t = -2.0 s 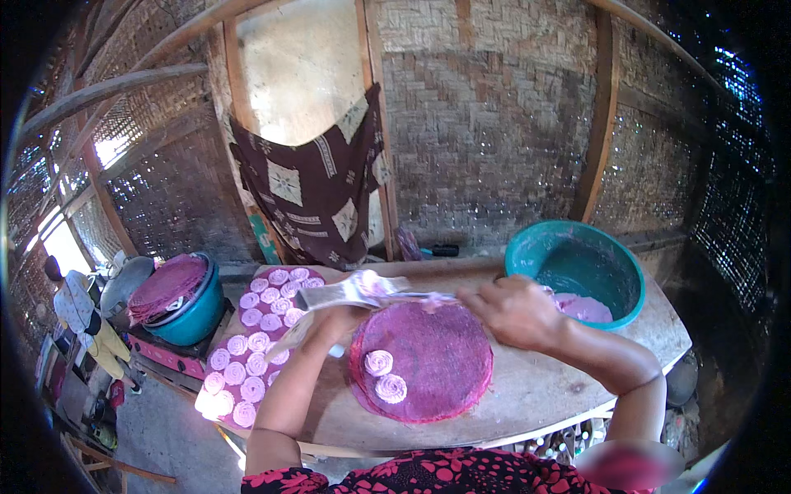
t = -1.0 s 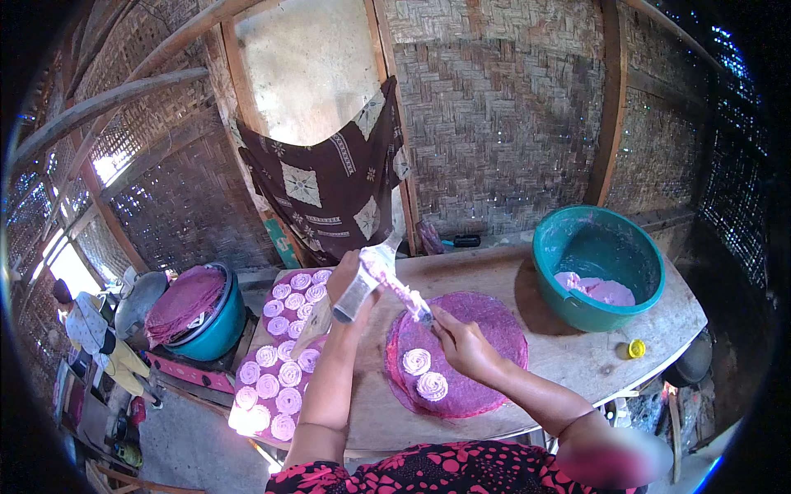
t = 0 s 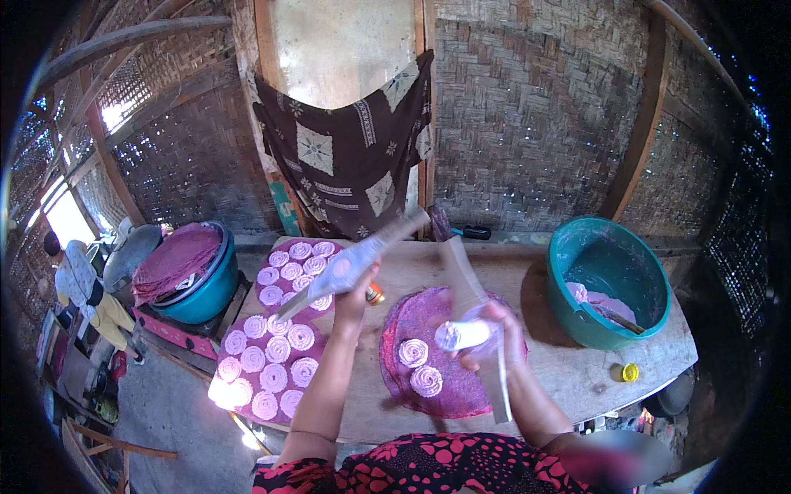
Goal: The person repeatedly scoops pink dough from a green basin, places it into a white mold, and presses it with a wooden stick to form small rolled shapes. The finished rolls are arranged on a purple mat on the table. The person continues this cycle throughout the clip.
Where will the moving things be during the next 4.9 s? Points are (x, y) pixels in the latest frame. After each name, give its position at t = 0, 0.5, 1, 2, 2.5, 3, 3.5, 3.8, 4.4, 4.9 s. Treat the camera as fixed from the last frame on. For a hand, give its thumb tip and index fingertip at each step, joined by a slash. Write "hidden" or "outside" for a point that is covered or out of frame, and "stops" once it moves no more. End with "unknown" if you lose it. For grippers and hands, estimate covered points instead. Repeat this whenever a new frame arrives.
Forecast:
wooden dough mold with metal tube: (349, 267) (403, 349) (442, 360) (416, 299) (413, 291) (432, 282) (431, 283) (432, 280) (441, 278) (436, 282)
wooden plunger with white peg: (480, 331) (466, 307) (461, 321) (427, 282) (424, 273) (447, 268) (446, 271) (445, 267) (460, 271) (455, 269)
left hand: (380, 273)/(378, 261) (436, 367)/(437, 345) (452, 390)/(457, 375) (360, 256)/(373, 255) (351, 244)/(365, 246) (373, 229)/(398, 230) (407, 285)/(415, 292) (404, 293)/(408, 300) (402, 322)/(401, 328) (370, 219)/(407, 219)
right hand: (493, 298)/(451, 300) (467, 360)/(469, 281) (523, 348)/(462, 364) (447, 283)/(447, 308) (449, 280)/(461, 308) (475, 289)/(479, 304) (469, 296)/(470, 307) (464, 294)/(465, 304) (477, 299)/(477, 312) (484, 295)/(477, 314)

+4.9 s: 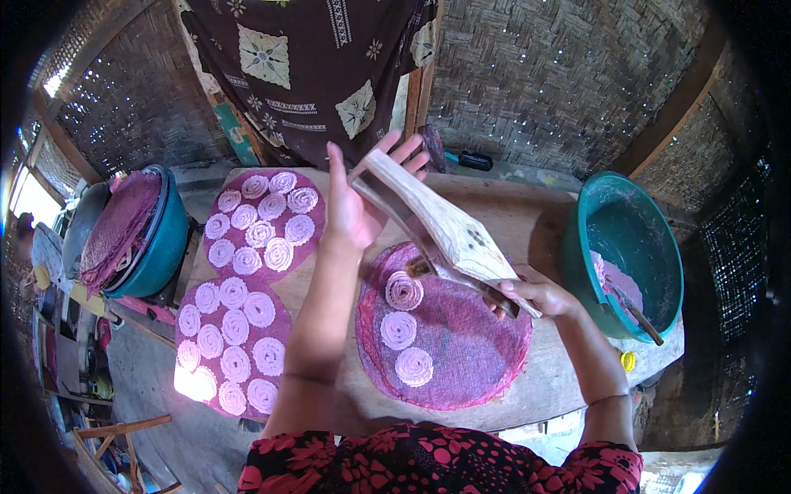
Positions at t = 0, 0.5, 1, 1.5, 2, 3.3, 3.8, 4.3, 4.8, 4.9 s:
wooden dough mold with metal tube: (436, 256) (433, 242) (435, 237) (467, 229) (463, 223) hidden (371, 410) hidden hidden hidden
wooden plunger with white peg: (465, 238) (444, 223) (447, 216) (484, 213) (479, 209) (376, 346) (380, 386) (331, 344) (356, 364) (367, 356)
left hand: (338, 155)/(395, 154) (355, 178)/(375, 186) (358, 164)/(374, 179) (405, 155)/(430, 168) (432, 216)/(431, 217) (409, 345)/(411, 303) (382, 388)/(395, 341) (362, 364)/(362, 335) (364, 369)/(382, 346) (372, 369)/(390, 347)
right hand: (503, 282)/(486, 295) (471, 225)/(470, 267) (476, 221)/(487, 264) (514, 223)/(515, 262) (511, 225)/(500, 256) (473, 372)/(474, 312) (467, 382)/(458, 370) (622, 270)/(614, 260) (603, 256)/(598, 237) (597, 237)/(594, 211)

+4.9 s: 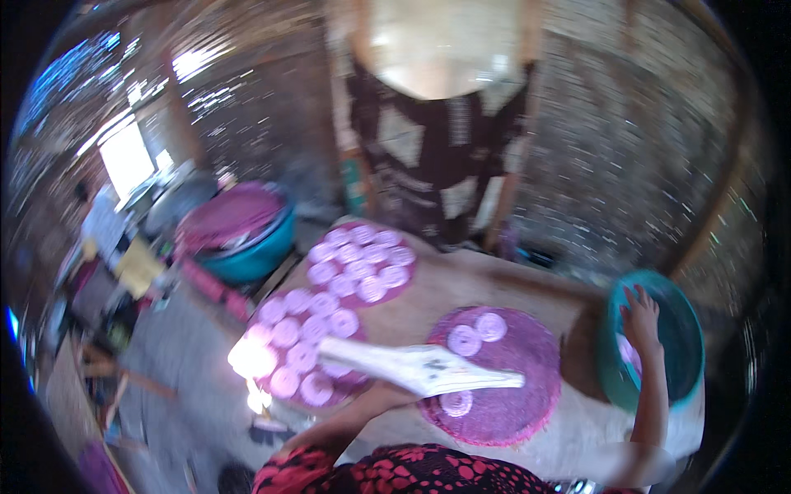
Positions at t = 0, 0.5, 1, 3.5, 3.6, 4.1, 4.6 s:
wooden dough mold with metal tube: hidden hidden hidden (474, 365) (449, 330) (470, 252) (438, 247)
wooden plunger with white peg: (426, 369) (435, 373) (430, 373) (480, 317) (545, 324) (547, 271) (455, 298)
left hand: (427, 379)/(445, 368) (424, 384)/(440, 364) (428, 388)/(441, 372) (471, 380)/(469, 371) (452, 349)/(452, 332) (476, 256)/(488, 241) (459, 267)/(455, 245)
right hand: (623, 317)/(624, 296) (464, 400)/(471, 368) (459, 401)/(472, 374) (466, 320)/(459, 290) (541, 254)/(546, 237) (617, 283)/(596, 279) (658, 387)/(658, 382)

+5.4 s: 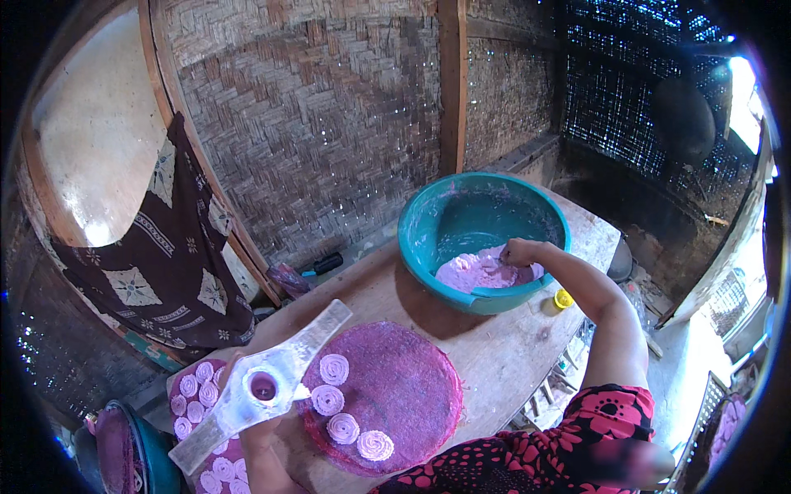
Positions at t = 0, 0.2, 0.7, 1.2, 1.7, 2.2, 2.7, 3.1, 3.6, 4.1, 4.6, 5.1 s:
wooden dough mold with metal tube: (262, 385) (270, 379) (328, 376) (308, 405) (256, 378) (255, 367) (229, 384) (215, 396) (268, 441) (292, 454) (310, 465) (364, 464)
wooden plunger with white peg: (300, 393) (288, 394) (253, 395) (237, 444) (230, 442) (224, 439) (292, 445) (358, 440) (374, 384) (361, 395) (320, 404) (355, 445)
dough spatula with brown handle: (497, 261) (509, 267) (425, 354) (321, 438) (225, 390) (292, 381) (493, 254) (529, 285) stops
left hand: (279, 381)/(266, 369) (286, 377)/(274, 366) (325, 363)/(314, 356) (319, 400)/(301, 380) (269, 372)/(256, 359) (261, 360)/(250, 351) (244, 378)/(232, 364) (235, 409)/(235, 405) (290, 434)/(282, 427) (317, 447)/(299, 436) (334, 453)/(318, 441) (411, 476)/(398, 442)
right hand: (506, 262)/(508, 263) (521, 260)/(520, 266) (485, 322)/(467, 329) (374, 390)/(350, 377) (350, 371)/(301, 347) (364, 382)/(343, 357) (522, 266)/(515, 256) (395, 375)/(364, 391) (396, 371)/(351, 391) (377, 393)/(336, 390) (360, 452)/(322, 395) (405, 481)/(355, 423)

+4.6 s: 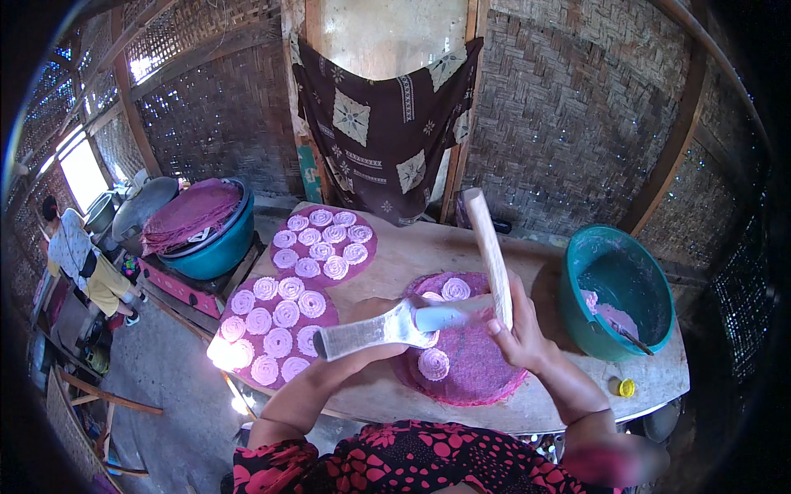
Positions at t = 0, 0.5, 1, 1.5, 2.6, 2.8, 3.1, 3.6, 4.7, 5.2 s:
wooden dough mold with metal tube: (395, 327) (438, 358) (587, 348) (625, 371) (631, 381) (629, 383) (580, 365) (539, 350) stops
wooden plunger with white peg: (491, 272) (468, 327) (611, 346) hidden hidden (650, 393) (605, 368) (566, 357) stops
round purple mesh mat: (462, 341) (462, 341) (462, 341) (462, 341) (459, 338) (455, 332) (453, 317) stops
left hand: (425, 332)/(421, 316) (461, 392)/(478, 360) (398, 300)/(395, 289) (388, 356)/(381, 350) (400, 357)/(403, 349) (391, 328)/(393, 319) (408, 297)/(388, 276) (449, 372)/(450, 350) stops
right hand: (484, 325)/(491, 271) (472, 382)/(483, 312) (584, 393)/(538, 365) (598, 394)/(597, 372) (601, 406)/(587, 389) (599, 408)/(585, 391) (571, 399)/(549, 381) (547, 387)/(517, 372) (542, 386)/(507, 372) (546, 390)/(508, 375)

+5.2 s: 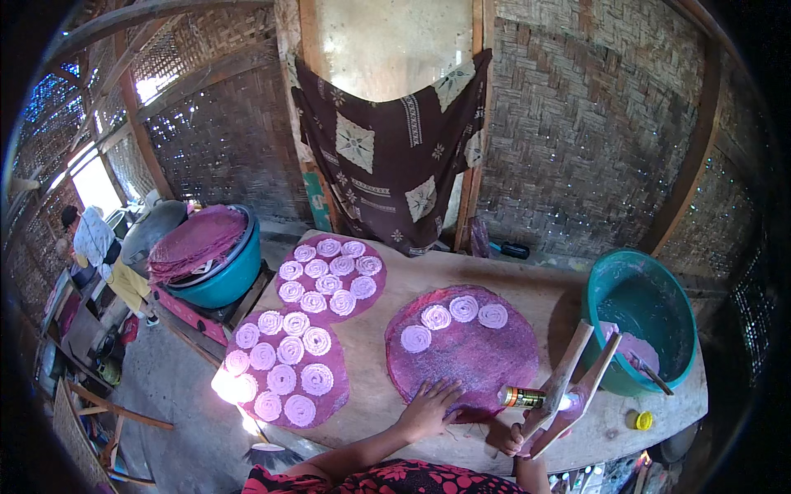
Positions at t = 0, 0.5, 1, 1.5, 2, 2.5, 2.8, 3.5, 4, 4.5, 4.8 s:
wooden dough mold with metal tube: (551, 393) (553, 393) (569, 392) (569, 392) (564, 389) (568, 390) (569, 390) (494, 416) (500, 406) (448, 344) (429, 345)
wooden plunger with white peg: (578, 398) (578, 400) (593, 400) (592, 398) (587, 397) (590, 398) (593, 394) (540, 411) (541, 382) (487, 319) (455, 323)
left hand: (458, 412)/(460, 388) (459, 412)/(460, 388) (461, 411)/(462, 387) (460, 412)/(462, 388) (459, 412)/(462, 388) (461, 410)/(462, 388) (462, 404)/(461, 385) (513, 380)/(511, 326) (530, 345)/(550, 277) (404, 236)/(445, 243) (381, 271)/(402, 267)
right hand: (559, 430)/(520, 415) (559, 430)/(519, 415) (581, 431)/(538, 414) (578, 428)/(524, 427) (572, 421)/(515, 416) (561, 413)/(501, 411) (558, 413)/(496, 415) (553, 408)/(487, 412) (532, 385)/(452, 397) (520, 329)/(471, 369) (475, 329)/(460, 355)

